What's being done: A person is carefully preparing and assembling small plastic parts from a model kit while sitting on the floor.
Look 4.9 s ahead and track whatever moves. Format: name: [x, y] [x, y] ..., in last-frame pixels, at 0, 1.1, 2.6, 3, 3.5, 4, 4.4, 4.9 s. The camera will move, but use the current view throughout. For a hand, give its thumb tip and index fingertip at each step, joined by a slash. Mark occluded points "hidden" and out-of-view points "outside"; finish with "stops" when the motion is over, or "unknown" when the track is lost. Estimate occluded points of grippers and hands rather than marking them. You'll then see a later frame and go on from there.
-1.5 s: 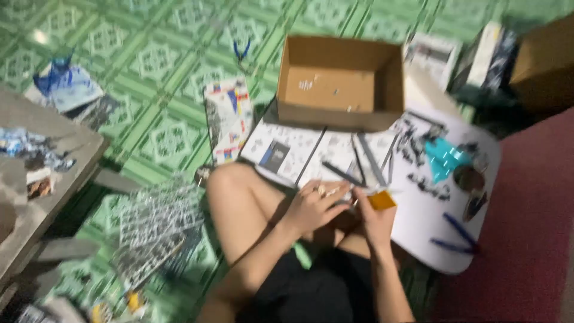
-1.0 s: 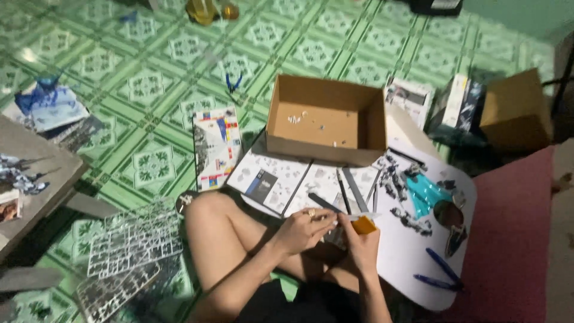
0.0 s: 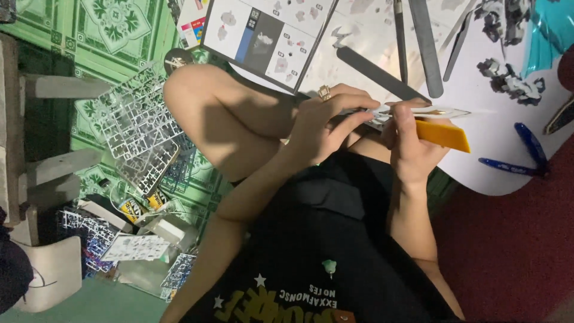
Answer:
yellow plastic part separator: [442, 135] [440, 142] [431, 147] [446, 151] [462, 164] [459, 179] [452, 162] [446, 154]
white and gold model sword: [423, 112] [439, 107] [431, 115] [429, 109] [436, 142] [441, 145] [412, 145] [396, 174]
left hand: [372, 115]/[378, 103] [368, 132]/[375, 122] [366, 126]/[369, 118] [369, 132]/[368, 124] [376, 165]/[379, 153] [369, 153]/[377, 140] [358, 142]/[359, 131] [348, 161]/[347, 150]
right hand: [403, 105]/[393, 121] [404, 111]/[399, 116] [398, 112]/[398, 121] [398, 131]/[402, 126] [421, 164]/[436, 150] [418, 159]/[412, 144] [437, 170]/[465, 180] [461, 170]/[438, 144]

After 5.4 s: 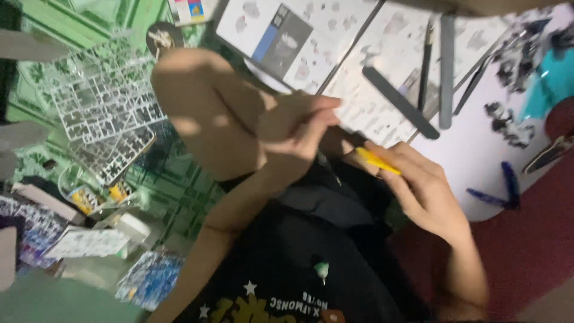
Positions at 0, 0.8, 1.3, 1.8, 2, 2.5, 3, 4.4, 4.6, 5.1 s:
yellow plastic part separator: [378, 161] [355, 167] [347, 187] [371, 187] [371, 197] [408, 178] [415, 194] [421, 193] [424, 189] [422, 193]
white and gold model sword: [328, 167] [340, 131] [336, 140] [336, 177] [350, 181] [341, 153] [364, 163] [385, 163] [384, 161] [380, 169]
left hand: [327, 113]/[335, 107] [340, 149]/[334, 138] [312, 156]/[310, 150] [323, 186]/[323, 179] [331, 192]/[336, 184] [341, 157]/[334, 141] [356, 153]/[351, 149] [370, 160]/[374, 163] [372, 158]/[374, 162] [358, 151]/[387, 157]
right hand: [386, 174]/[370, 149] [354, 169]/[349, 164] [344, 195]/[342, 173] [378, 195]/[375, 183] [376, 201]/[377, 187] [389, 205]/[418, 154] [399, 197]/[406, 174] [422, 190]/[413, 172] [422, 187]/[413, 169] [415, 194]/[406, 173]

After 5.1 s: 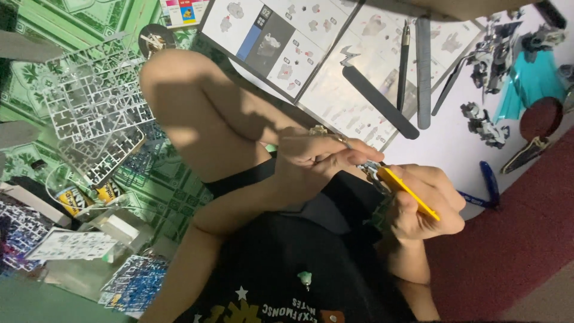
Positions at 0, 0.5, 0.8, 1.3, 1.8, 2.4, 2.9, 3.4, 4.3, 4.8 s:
yellow plastic part separator: [409, 192] [407, 201] [438, 195] [398, 202] [400, 191] [421, 199] [426, 190] [429, 192] [447, 123] [455, 93]
white and gold model sword: [370, 168] [374, 169] [369, 167] [358, 124] [374, 156] [378, 160] [378, 152] [381, 150] [439, 92] [465, 66]
small gray model part: hidden hidden hidden hidden hidden hidden hidden hidden [317, 106] [321, 129]
left hand: [348, 150]/[376, 156] [362, 159]/[369, 156] [365, 149]/[355, 153] [382, 175]/[384, 163] [370, 155]/[384, 135] [379, 167]/[383, 142] [368, 165]/[373, 136] [369, 159]/[381, 129] [301, 100]/[305, 98] [313, 134]/[310, 123]
right hand: [403, 193]/[394, 172] [407, 207]/[404, 176] [460, 193]/[444, 167] [402, 179]/[378, 167] [381, 161]/[375, 175] [395, 160]/[380, 159] [402, 157]/[385, 158] [405, 150]/[389, 154] [563, 111]/outside [413, 75]/[432, 56]

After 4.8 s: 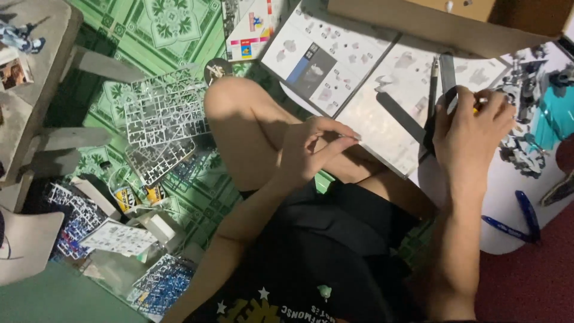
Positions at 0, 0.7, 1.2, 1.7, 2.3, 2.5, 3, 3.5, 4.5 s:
black hobby knife: [432, 97] [434, 99] [512, 187] [513, 235] [504, 228] [518, 213] [483, 216] [476, 215] [462, 210]
small gray model part: [358, 141] [390, 159] [408, 141] [440, 171] [443, 172] [434, 167] [425, 168] [425, 170] [417, 164]
left hand: [350, 145]/[349, 135] [378, 163]/[382, 152] [396, 147]/[401, 134] [427, 174]/[432, 160] [427, 181]/[433, 162] [423, 177]/[435, 152] [421, 173]/[440, 152] [419, 173]/[442, 154] [415, 176]/[430, 152]
right hand: [441, 108]/[458, 92] [442, 110]/[442, 70] [528, 141]/[542, 137] [486, 214]/[488, 203] [476, 208]/[478, 194] [484, 202]/[484, 185] [449, 210]/[456, 192] [441, 207]/[451, 193] [430, 203]/[444, 192]

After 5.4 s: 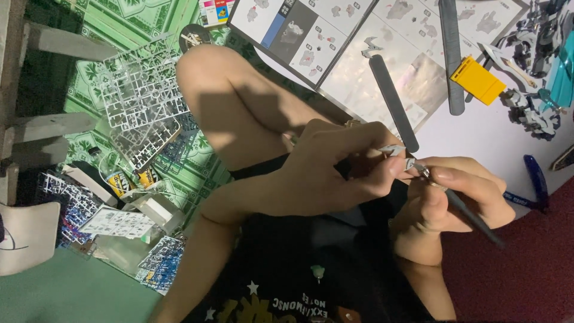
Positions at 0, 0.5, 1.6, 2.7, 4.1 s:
black hobby knife: [460, 206] [466, 205] [464, 208] [508, 221] [496, 222]
small gray model part: [398, 154] [400, 159] [416, 164] [415, 174] [417, 175]
left hand: [394, 169]/[391, 165] [399, 178]/[400, 173] [403, 176]/[412, 165] [415, 203]/[409, 191] [408, 195]/[402, 192]
right hand: [429, 187]/[444, 174] [438, 191]/[453, 174] [430, 190]/[438, 175] [463, 208]/[460, 187] [441, 210]/[440, 191]

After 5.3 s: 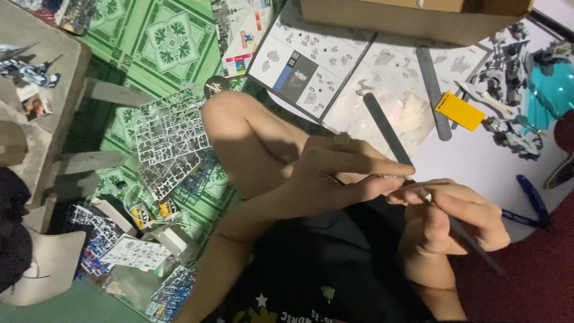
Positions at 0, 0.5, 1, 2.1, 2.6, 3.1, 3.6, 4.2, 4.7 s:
black hobby knife: [460, 232] [463, 230] [471, 231] [474, 226] [468, 221] [463, 214] [463, 212] [467, 226] [458, 223]
small gray model part: [395, 178] [415, 183] [428, 180] [418, 175] [396, 168] [400, 164] [402, 166] [414, 185] [412, 177]
left hand: [388, 189]/[403, 172] [397, 197]/[416, 173] [404, 192]/[429, 174] [401, 189]/[416, 174] [400, 181]/[398, 164] [396, 177]/[392, 173] [397, 180]/[399, 176] [405, 192]/[417, 188] [408, 193]/[405, 182]
right hand: [436, 218]/[439, 197] [432, 207]/[436, 193] [445, 210]/[446, 196] [463, 196]/[469, 186] [445, 197]/[448, 183] [430, 193]/[439, 175] [427, 189]/[436, 175] [438, 195]/[454, 186] [428, 190]/[443, 184]

